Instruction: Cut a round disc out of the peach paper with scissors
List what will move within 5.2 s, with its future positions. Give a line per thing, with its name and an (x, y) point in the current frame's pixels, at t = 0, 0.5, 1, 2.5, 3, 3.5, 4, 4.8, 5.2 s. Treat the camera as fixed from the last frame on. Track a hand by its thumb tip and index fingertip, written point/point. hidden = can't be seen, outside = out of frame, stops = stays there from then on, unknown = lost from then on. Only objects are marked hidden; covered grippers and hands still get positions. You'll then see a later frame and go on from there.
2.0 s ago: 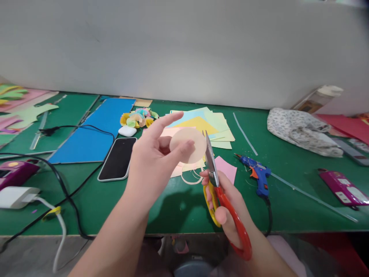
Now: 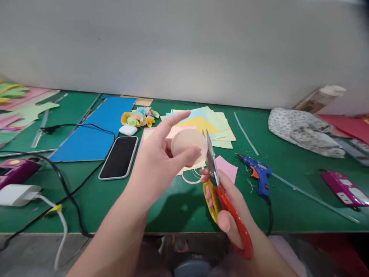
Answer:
peach paper disc: (189, 147) (189, 147) (188, 145) (191, 140) (203, 149) (199, 144) (203, 147) stops
red and yellow scissors: (217, 189) (218, 189) (218, 189) (219, 185) (225, 182) (219, 184) stops
left hand: (198, 152)/(190, 116) (200, 150)/(190, 115) (198, 145)/(186, 112) (206, 135)/(199, 140) (216, 144)/(210, 151) (210, 140)/(205, 142) (215, 145)/(209, 143) (214, 141)/(209, 144) (212, 141)/(208, 144)
right hand: (225, 215)/(197, 174) (225, 219)/(196, 177) (222, 219)/(196, 177) (226, 220)/(201, 165) (227, 203)/(208, 161) (220, 221)/(202, 164) (222, 215)/(204, 164) (216, 207)/(202, 168) (218, 205)/(201, 169)

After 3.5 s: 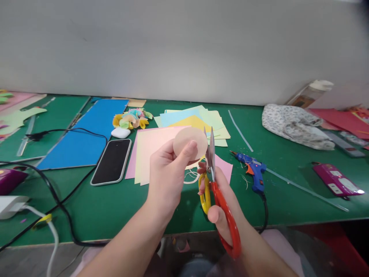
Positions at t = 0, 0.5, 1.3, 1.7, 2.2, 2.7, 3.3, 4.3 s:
left hand: (200, 139)/(196, 141) (206, 144)/(200, 142) (204, 140)/(201, 144) (203, 141)/(200, 144) (204, 140)/(198, 139) (202, 138)/(196, 138) (200, 139)/(189, 128) (194, 140)/(182, 121)
right hand: (212, 221)/(196, 164) (213, 215)/(197, 163) (208, 207)/(195, 168) (210, 204)/(195, 169) (210, 204)/(194, 174) (210, 204)/(195, 173) (207, 205)/(194, 174) unknown

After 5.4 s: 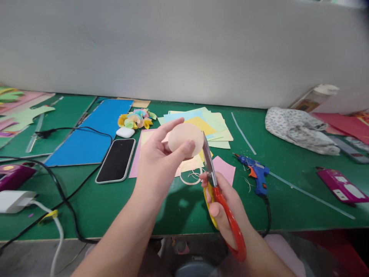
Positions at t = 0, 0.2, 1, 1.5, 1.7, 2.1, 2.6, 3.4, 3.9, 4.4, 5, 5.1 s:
peach paper disc: (186, 140) (186, 140) (186, 141) (190, 144) (189, 143) (189, 144) (192, 146) (191, 144) (189, 142) (187, 140) (191, 141) (193, 143)
left hand: (197, 139)/(184, 120) (196, 138)/(183, 120) (198, 142)/(182, 117) (200, 147)/(187, 119) (200, 145)/(186, 119) (200, 146)/(187, 118) (202, 149)/(189, 119) (201, 145)/(187, 117) (198, 146)/(185, 118) (197, 144)/(182, 116) (199, 146)/(185, 117) (199, 147)/(186, 117)
right hand: (211, 211)/(197, 181) (213, 210)/(198, 180) (217, 222)/(194, 178) (222, 225)/(196, 173) (220, 224)/(195, 174) (223, 223)/(196, 172) (219, 215)/(197, 173) (218, 211)/(198, 176) (218, 214)/(196, 177) (216, 214)/(196, 179) (227, 226)/(194, 174) (223, 218)/(196, 173)

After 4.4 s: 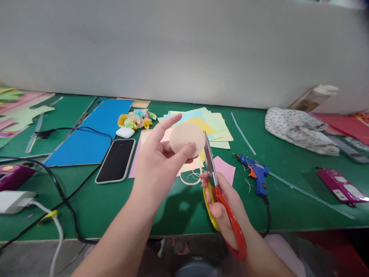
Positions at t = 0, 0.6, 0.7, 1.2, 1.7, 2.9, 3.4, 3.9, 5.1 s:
peach paper disc: (187, 140) (191, 142) (193, 143) (195, 146) (193, 144) (189, 140) (190, 140) (192, 143) (189, 140)
left hand: (197, 145)/(182, 117) (199, 146)/(185, 117) (200, 148)/(186, 117) (203, 150)/(190, 119) (200, 148)/(187, 119) (195, 142)/(181, 115) (198, 145)/(183, 117) (199, 147)/(185, 118) (196, 142)/(183, 115)
right hand: (217, 214)/(196, 179) (228, 226)/(195, 174) (224, 218)/(196, 174) (225, 209)/(198, 174) (220, 208)/(197, 176) (217, 212)/(196, 180) (224, 226)/(196, 177) (221, 213)/(198, 177) (220, 215)/(196, 180)

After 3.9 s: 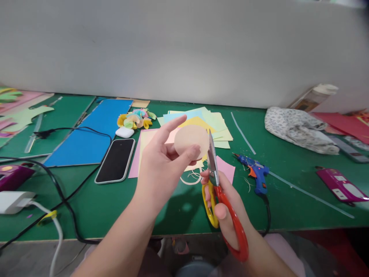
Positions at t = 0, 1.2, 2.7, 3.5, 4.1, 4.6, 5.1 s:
right hand: (221, 213)/(197, 176) (220, 215)/(196, 180) (227, 220)/(199, 174) (228, 215)/(199, 175) (225, 217)/(198, 177) (224, 214)/(198, 177) (222, 213)/(198, 178)

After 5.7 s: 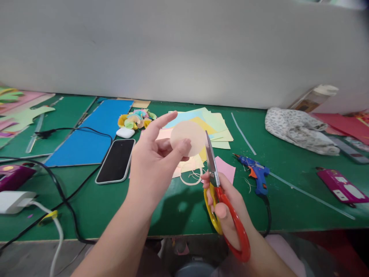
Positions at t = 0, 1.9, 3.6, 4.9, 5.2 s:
peach paper disc: (188, 138) (216, 169) (210, 158) (203, 153) (203, 153)
left hand: (194, 139)/(177, 115) (221, 162)/(211, 171) (222, 154)/(213, 155) (212, 147)/(208, 151) (214, 147)/(208, 151)

